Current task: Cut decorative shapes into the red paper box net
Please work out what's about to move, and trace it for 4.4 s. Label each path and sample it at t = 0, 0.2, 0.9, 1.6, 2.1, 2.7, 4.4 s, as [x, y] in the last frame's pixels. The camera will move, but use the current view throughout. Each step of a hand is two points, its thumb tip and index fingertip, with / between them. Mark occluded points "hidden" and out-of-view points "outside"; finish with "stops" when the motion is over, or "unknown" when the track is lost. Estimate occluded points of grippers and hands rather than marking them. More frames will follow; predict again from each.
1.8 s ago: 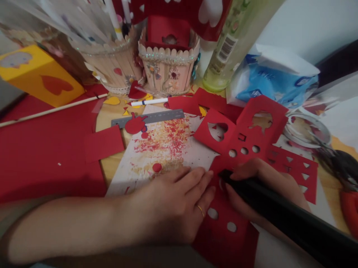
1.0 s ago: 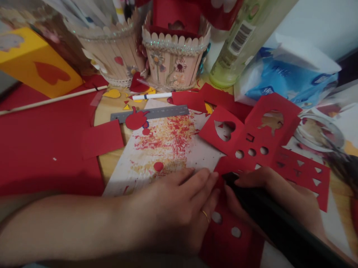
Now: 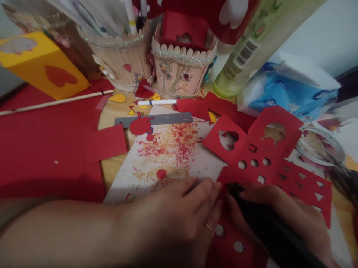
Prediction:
black craft knife: [274, 231] [271, 228] [269, 226] [281, 223] [290, 220] [297, 231] hidden
left hand: [216, 224]/[225, 201] [215, 222]/[224, 200] [212, 224]/[224, 200] [214, 219]/[224, 197] stops

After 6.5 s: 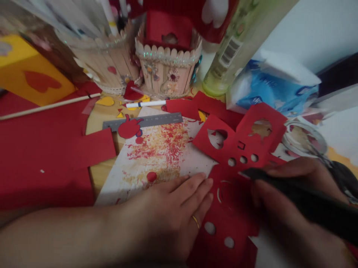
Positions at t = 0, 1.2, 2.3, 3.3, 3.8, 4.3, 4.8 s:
red paper box net with cutouts: [241, 166] [251, 181] hidden hidden hidden hidden hidden
left hand: [203, 215]/[213, 196] [226, 179]/[217, 166] unknown

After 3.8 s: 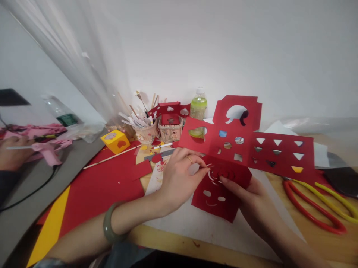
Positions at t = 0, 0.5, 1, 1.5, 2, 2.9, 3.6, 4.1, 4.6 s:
red paper box net with cutouts: [229, 160] [225, 161] [225, 162] [227, 162] [226, 162] [228, 165] [220, 168] [224, 205] [230, 225]
left hand: [204, 166]/[205, 168] [201, 169]/[204, 169] [199, 168]/[202, 170] [199, 166]/[203, 169] [203, 170]/[203, 171] [185, 159]/[187, 159] [201, 168]/[200, 162] [198, 180]/[203, 191] [199, 203]/[203, 213]
right hand: [220, 175]/[215, 171] [218, 176]/[213, 171] [216, 177]/[212, 173] [220, 178]/[215, 172] [218, 177]/[214, 170] [222, 182]/[218, 177] [232, 174]/[229, 164] [246, 197]/[235, 195] [271, 222]/[245, 219]

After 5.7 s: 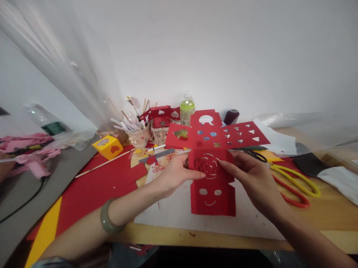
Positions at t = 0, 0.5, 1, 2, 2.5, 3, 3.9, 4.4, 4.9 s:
red paper box net with cutouts: [209, 151] [209, 148] [199, 165] [193, 166] [193, 167] [190, 168] [201, 159] [197, 157] [197, 157]
black craft knife: [251, 149] [251, 149] [235, 147] [248, 149] [248, 160] [263, 169] [279, 184] [243, 159] [208, 144]
left hand: [209, 176]/[205, 166] [200, 189]/[199, 188] [206, 209]/[210, 197] [194, 217]/[193, 203] [175, 153]/[169, 145] [175, 149]/[173, 145] [190, 143]/[192, 134] [194, 197]/[191, 182] [193, 190]/[192, 180]
right hand: [219, 160]/[218, 161] [215, 155]/[214, 155] [241, 148]/[238, 149] [246, 157]/[248, 157] [241, 164]/[246, 162] [236, 168]/[236, 170] [239, 176]/[235, 176] [231, 161]/[233, 165] [203, 153]/[204, 152]

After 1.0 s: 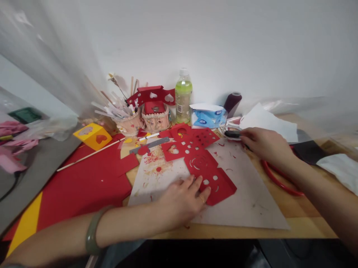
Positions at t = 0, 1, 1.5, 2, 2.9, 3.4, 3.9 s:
red paper box net with cutouts: [196, 155] [188, 156] [188, 157] [186, 158] [197, 149] [193, 147] [193, 146]
black craft knife: [236, 135] [253, 137] [252, 150] [275, 162] [293, 179] [246, 149] [206, 132]
left hand: [202, 200]/[206, 188] [189, 209]/[189, 195] [169, 142]/[162, 134] [170, 138]/[167, 134] [186, 131]/[188, 121] [190, 189]/[187, 173] [188, 182]/[187, 171]
right hand: [241, 136]/[238, 137] [248, 146]/[249, 146] [242, 154]/[246, 152] [238, 158]/[236, 160] [240, 167]/[234, 166] [232, 150]/[232, 154] [201, 142]/[202, 141]

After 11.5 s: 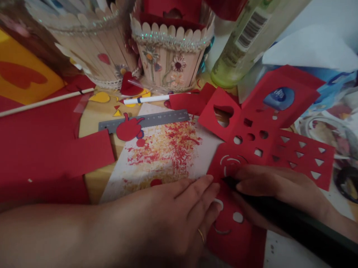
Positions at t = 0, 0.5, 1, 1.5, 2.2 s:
red paper box net with cutouts: [244, 155] [246, 155] [248, 155] [266, 160] [266, 161]
black craft knife: [294, 223] [305, 231] [338, 197] outside outside
left hand: [211, 232]/[219, 203] [212, 239]/[218, 203] [217, 248]/[217, 205] [213, 228]/[213, 206] [210, 207]/[212, 190]
right hand: [237, 187]/[242, 198] [240, 190]/[253, 210] [262, 184]/[280, 187] [248, 175]/[253, 171] [237, 178]/[234, 173]

